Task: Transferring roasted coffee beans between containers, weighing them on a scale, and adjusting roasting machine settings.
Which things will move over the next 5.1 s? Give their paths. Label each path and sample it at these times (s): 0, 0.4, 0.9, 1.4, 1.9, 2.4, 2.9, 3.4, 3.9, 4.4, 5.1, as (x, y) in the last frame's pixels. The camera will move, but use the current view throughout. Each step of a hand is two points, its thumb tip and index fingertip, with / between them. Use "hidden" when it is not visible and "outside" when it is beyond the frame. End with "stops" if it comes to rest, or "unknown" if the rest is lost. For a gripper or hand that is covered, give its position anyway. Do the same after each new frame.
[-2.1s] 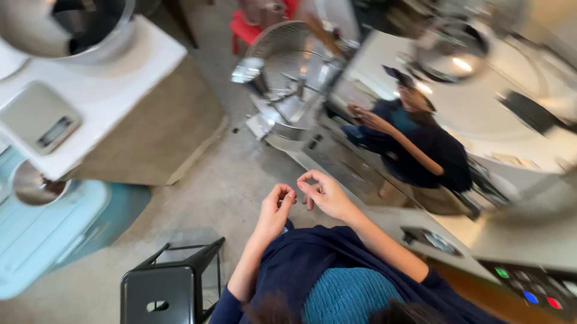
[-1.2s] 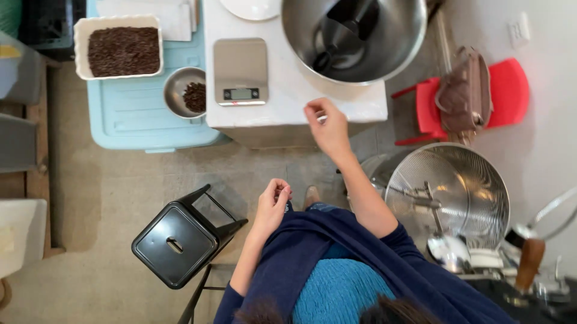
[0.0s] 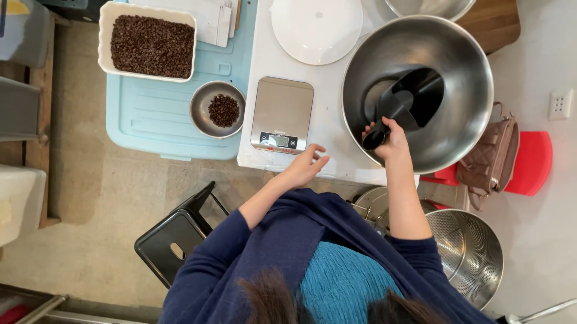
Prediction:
large stainless steel mixing bowl: (417, 95) (419, 93) (411, 112) (411, 115) (413, 116) (412, 118) (410, 117) (411, 115) (407, 115) (349, 99) (283, 101)
black plastic scoop: (410, 102) (422, 104) (415, 112) (403, 114) (405, 115) (405, 115) (404, 115) (403, 115) (407, 118) (467, 120) (408, 186)
left hand: (327, 158)/(324, 152) (362, 133)/(343, 116) (350, 154)/(341, 132) (349, 155)/(336, 135) (349, 154)/(338, 136) (347, 155)/(337, 138) (347, 155)/(337, 139) (349, 153)/(336, 136) (351, 160)/(342, 138) (292, 149)/(288, 125) (240, 136)/(231, 114)
right hand: (381, 116)/(375, 124) (393, 127)/(384, 132) (389, 137)/(381, 142) (374, 141)/(368, 147) (375, 141)/(369, 148) (375, 142)/(368, 149) (374, 142)/(367, 149) (374, 141)/(366, 148) (380, 148)/(375, 155) (423, 180)/(408, 176) (367, 213)/(368, 215)

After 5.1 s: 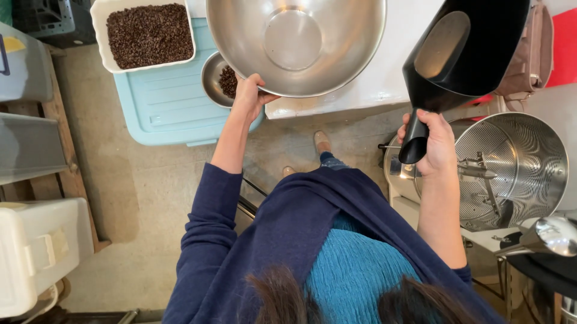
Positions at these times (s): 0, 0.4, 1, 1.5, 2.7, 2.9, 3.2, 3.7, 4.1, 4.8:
large stainless steel mixing bowl: (296, 31) (300, 33) (302, 50) stops
black plastic scoop: (458, 59) (466, 76) (471, 90) (478, 89) (401, 83) (412, 87) (422, 89) (427, 87) (422, 86) (371, 47)
left hand: (261, 81)/(245, 67) (268, 80)/(250, 65) (306, 127)/(306, 112) (313, 103)/(314, 100) (270, 182)/(272, 180) (271, 177)/(273, 184) (269, 173)/(275, 184) (308, 166)/(299, 141) (305, 161)/(297, 138) (269, 166)/(272, 141)
right hand: (417, 110)/(418, 114) (421, 125)/(422, 127) (426, 132)/(426, 136) (430, 140)/(432, 141) (378, 135)/(378, 140) (387, 133)/(384, 140) (395, 133)/(391, 139) (398, 128)/(394, 135) (395, 127)/(392, 134) (359, 109)/(356, 118)

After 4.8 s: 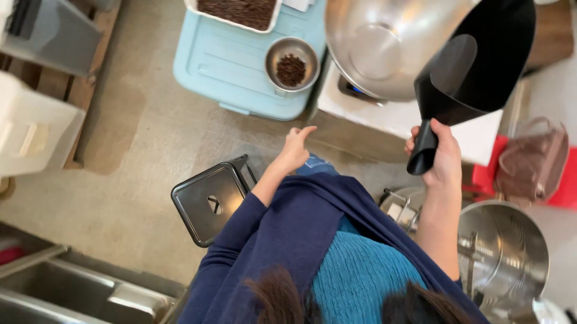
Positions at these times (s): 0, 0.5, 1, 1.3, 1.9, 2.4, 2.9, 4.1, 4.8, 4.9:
black plastic scoop: (471, 67) outside (149, 2) outside outside outside outside outside outside outside
left hand: (301, 150)/(315, 128) (267, 135)/(269, 110) (177, 107)/(168, 86) (76, 63)/(73, 56) outside outside outside outside outside outside
right hand: (431, 120)/(422, 127) (313, 54)/(314, 58) (166, 38)/(177, 42) (110, 9)/(126, 12) outside outside outside outside (104, 7)/(121, 2) (130, 27)/(147, 22)

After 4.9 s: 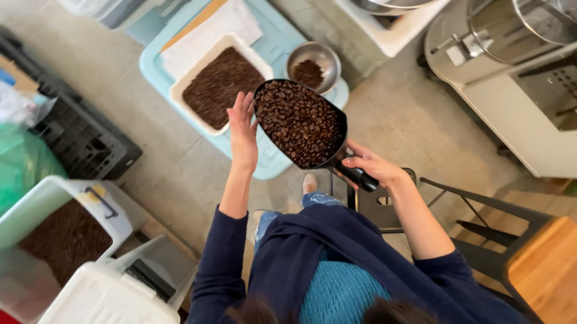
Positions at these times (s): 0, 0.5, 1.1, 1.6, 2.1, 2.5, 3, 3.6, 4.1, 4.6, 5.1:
black plastic scoop: (302, 126) (434, 20) outside outside outside outside outside (312, 62) (187, 224) (75, 241) (97, 231)
left hand: (227, 110)/(242, 92) (341, 4)/outside outside outside outside outside outside (296, 148)/(297, 149) (254, 266)/(255, 262) (182, 290)/(185, 287) (111, 293)/(114, 288)
right hand: (342, 162)/(333, 148) (460, 72)/(450, 68) outside outside outside outside outside (364, 53)/(347, 58) (215, 217)/(214, 206) (99, 234)/(79, 221) (100, 233)/(96, 219)

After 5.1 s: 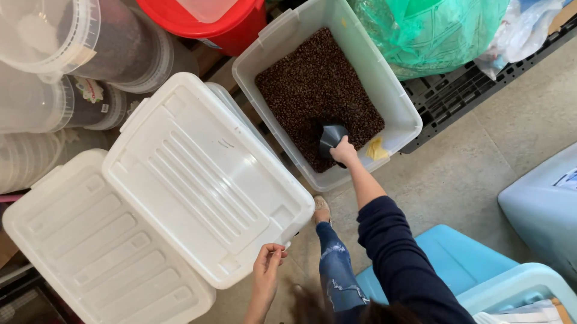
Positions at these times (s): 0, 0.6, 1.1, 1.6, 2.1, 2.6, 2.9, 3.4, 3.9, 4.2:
black plastic scoop: (331, 139) (344, 121) (378, 226) outside outside outside outside outside outside outside
left hand: (278, 251)/(283, 252) (284, 242)/(286, 242) (290, 308)/(294, 302) outside outside outside outside outside outside outside
right hand: (331, 148)/(346, 137) (372, 147)/(369, 135) (420, 274)/(412, 246) outside outside outside outside outside outside outside

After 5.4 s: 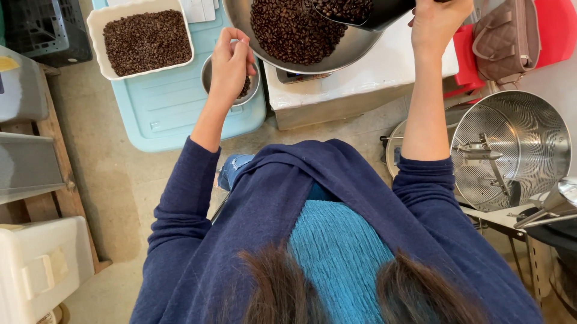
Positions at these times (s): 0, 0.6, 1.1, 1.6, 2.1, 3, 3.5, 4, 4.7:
black plastic scoop: (361, 12) (365, 14) (376, 15) (376, 16) (374, 18) (361, 16) (363, 19) (360, 19) (372, 18)
right hand: outside/(430, 10) outside/(430, 13) outside/(437, 12) outside/(439, 16) outside/(437, 17) outside/(430, 19) outside/(431, 24) outside/(417, 18) outside/(429, 13)

